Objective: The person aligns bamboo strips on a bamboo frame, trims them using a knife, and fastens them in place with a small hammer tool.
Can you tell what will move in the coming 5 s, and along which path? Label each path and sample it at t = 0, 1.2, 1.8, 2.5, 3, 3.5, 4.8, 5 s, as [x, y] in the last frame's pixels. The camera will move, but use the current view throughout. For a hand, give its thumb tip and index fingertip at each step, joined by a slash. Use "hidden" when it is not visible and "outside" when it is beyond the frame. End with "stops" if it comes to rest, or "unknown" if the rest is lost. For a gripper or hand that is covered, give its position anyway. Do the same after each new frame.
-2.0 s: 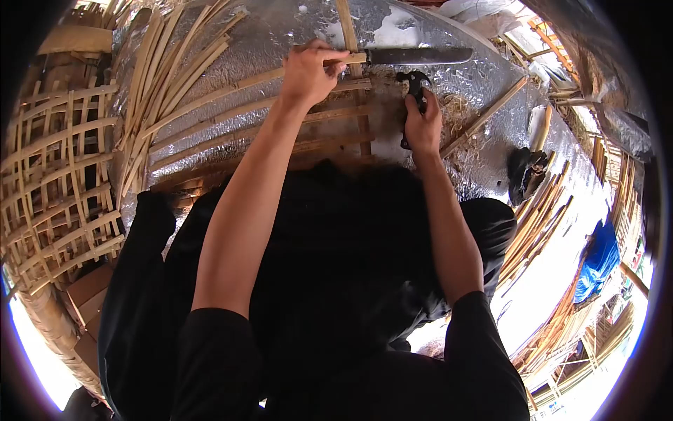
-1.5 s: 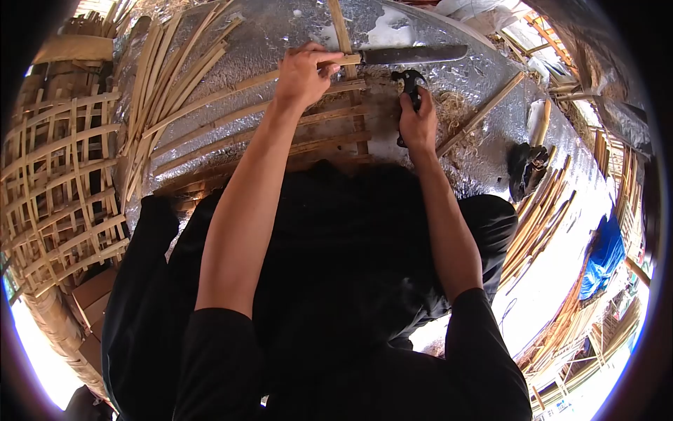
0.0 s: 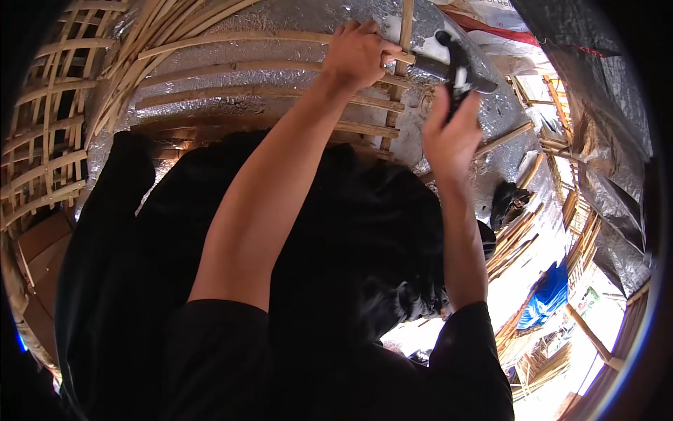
small black claw hammer: [457, 74] [487, 70] [458, 72] [420, 63] [419, 65] [430, 72] [427, 100] [427, 102]
thin bamboo strip: [276, 35] [280, 37] [276, 38] [276, 46] [276, 47] [285, 34] [290, 38] [292, 39]
left hand: [387, 56]/[397, 49] [385, 58]/[397, 52] [386, 54]/[398, 47] [384, 62]/[395, 57] [385, 65]/[395, 60] [388, 59]/[400, 53] [390, 71]/[404, 58] [392, 71]/[402, 57]
right hand: [435, 84]/[452, 80] [455, 82]/[470, 81] [437, 80]/[451, 82] [412, 78]/[427, 68] [415, 84]/[427, 71] [416, 89]/[435, 81] [395, 106]/[411, 109] [394, 108]/[412, 112]

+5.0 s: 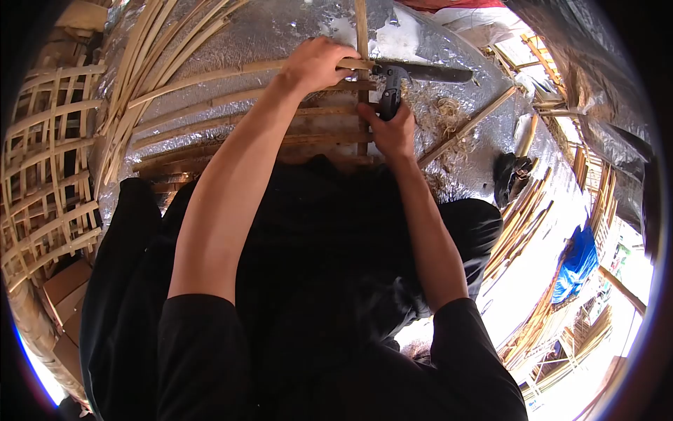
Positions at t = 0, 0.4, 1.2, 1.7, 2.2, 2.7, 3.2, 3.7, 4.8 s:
small black claw hammer: [391, 93] [391, 97] [392, 99] [391, 99] [416, 101] [398, 65] [385, 70] [402, 53] [386, 77]
right hand: [359, 107]/[381, 106] [359, 111]/[381, 108] [360, 109]/[380, 108] [359, 109]/[381, 108] [410, 99]/[403, 103] [386, 84]/[401, 76] [382, 83]/[397, 70] [384, 77]/[404, 61] [385, 87]/[401, 72]

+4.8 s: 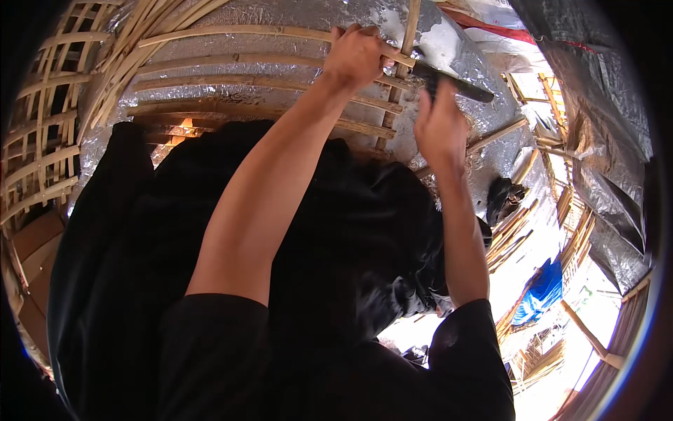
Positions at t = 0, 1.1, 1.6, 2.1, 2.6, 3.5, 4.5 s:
small black claw hammer: [432, 82] [431, 79] [458, 72] [424, 79] [425, 72] [442, 73] [433, 64]
right hand: [430, 92]/[448, 82] [432, 89]/[446, 92] [441, 83]/[455, 85] [423, 89]/[436, 84] [431, 82]/[446, 79] [430, 86]/[444, 80] [430, 78]/[445, 76]

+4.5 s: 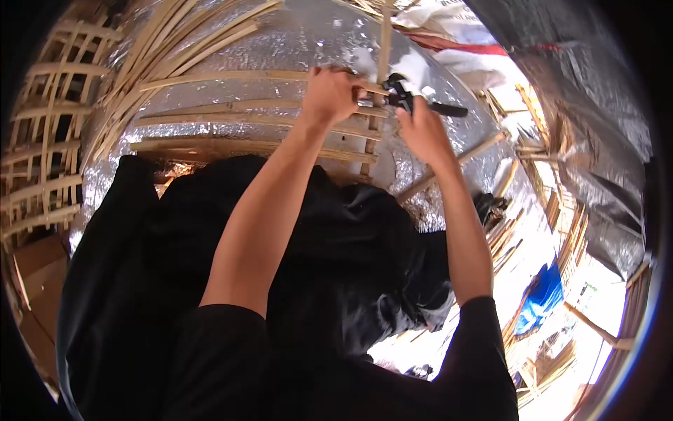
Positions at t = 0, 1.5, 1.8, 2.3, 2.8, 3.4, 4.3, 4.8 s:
small black claw hammer: [403, 96] [409, 158] stops
slatted bamboo frame: [268, 124] [314, 130] [314, 124] [318, 107] [309, 105] [302, 115] [329, 119] [360, 128]
thin bamboo strip: [265, 75] [285, 71] [284, 68] [311, 57] [289, 56] [289, 61] [323, 66] [309, 66]
left hand: [362, 93]/[365, 82] [336, 111]/[347, 103] [335, 108]/[349, 97] [309, 90]/[312, 83] [273, 60]/[274, 47] [267, 73]/[265, 56] [341, 81]/[341, 74] [349, 123]/[353, 100]
right hand: [400, 109]/[414, 105] [364, 165]/[376, 149] [367, 162]/[375, 142] [380, 150]/[387, 130] [381, 153]/[387, 132] [383, 165]/[388, 142] [392, 147]/[413, 142] [398, 147]/[414, 127]

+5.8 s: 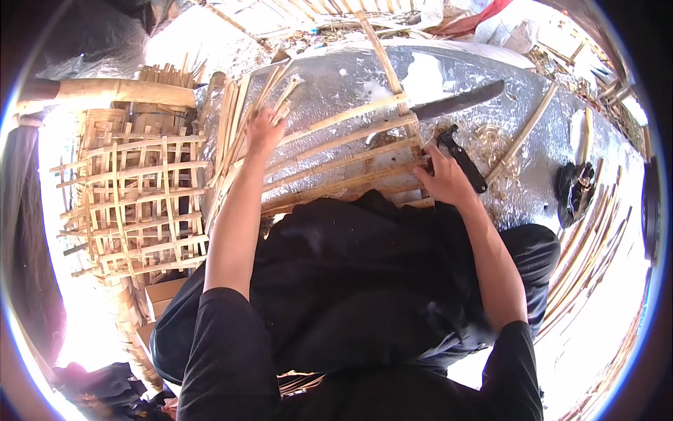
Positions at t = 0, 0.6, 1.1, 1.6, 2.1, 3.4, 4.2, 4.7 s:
slatted bamboo frame: [336, 163] [336, 163] [336, 163] [336, 163] [336, 163] [336, 163] [369, 157] [366, 173]
thin bamboo strip: [310, 129] [310, 129] [310, 129] [310, 129] [310, 129] [310, 129] [320, 123] [341, 129]
thin bamboo strip: hidden hidden [240, 101] [216, 97] [320, 98] [330, 95] [350, 117] [350, 117]
left hand: [289, 116]/[276, 108] [263, 124]/[260, 116] [238, 122]/[234, 118] [273, 76]/[278, 68] [374, 83]/[377, 79] [368, 99]/[365, 98] [385, 114]/[375, 115] [384, 72]/[388, 95]
right hand: [419, 169]/[427, 150] [417, 169]/[426, 153] [418, 168]/[426, 152] [418, 169]/[426, 152] [418, 169]/[426, 153] [417, 163]/[423, 148] [422, 160]/[425, 154] [419, 189]/[418, 187]

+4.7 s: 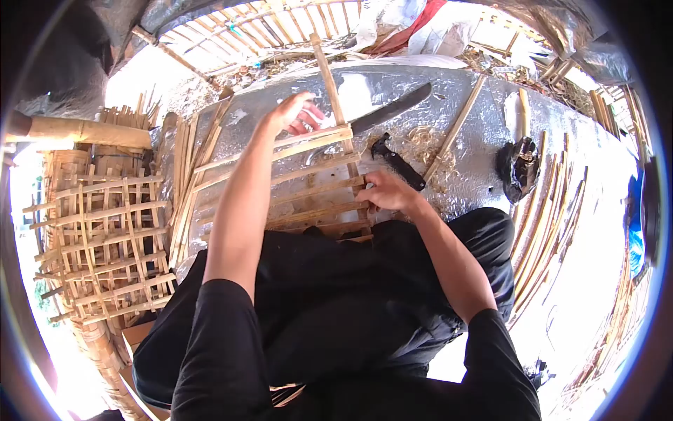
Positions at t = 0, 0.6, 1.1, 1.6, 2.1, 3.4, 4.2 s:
long dark knife: [375, 117] [375, 117] [371, 117] [354, 102] [326, 95] [276, 125] [276, 125]
slatted bamboo frame: [305, 189] [294, 185] [295, 194] [286, 190] [279, 194] [260, 211] [279, 206]
thin bamboo strip: [279, 154] [247, 164] [288, 155] [242, 167] [231, 173] [220, 195] [216, 191]
thin bamboo strip: [279, 144] [248, 147] [256, 136] [238, 133] [225, 142] [179, 191] [234, 144]
left hand: [315, 96]/[322, 117] [310, 135]/[303, 134] [319, 145]/[313, 133] [311, 121]/[297, 109] [299, 123]/[288, 114] [255, 152]/[247, 147] [282, 140]/[282, 126]
right hand: [357, 196]/[357, 196] [347, 195]/[346, 184] [356, 207]/[356, 202] [349, 198]/[347, 186] [341, 197]/[344, 178] [319, 201]/[324, 191] [328, 199]/[332, 185]

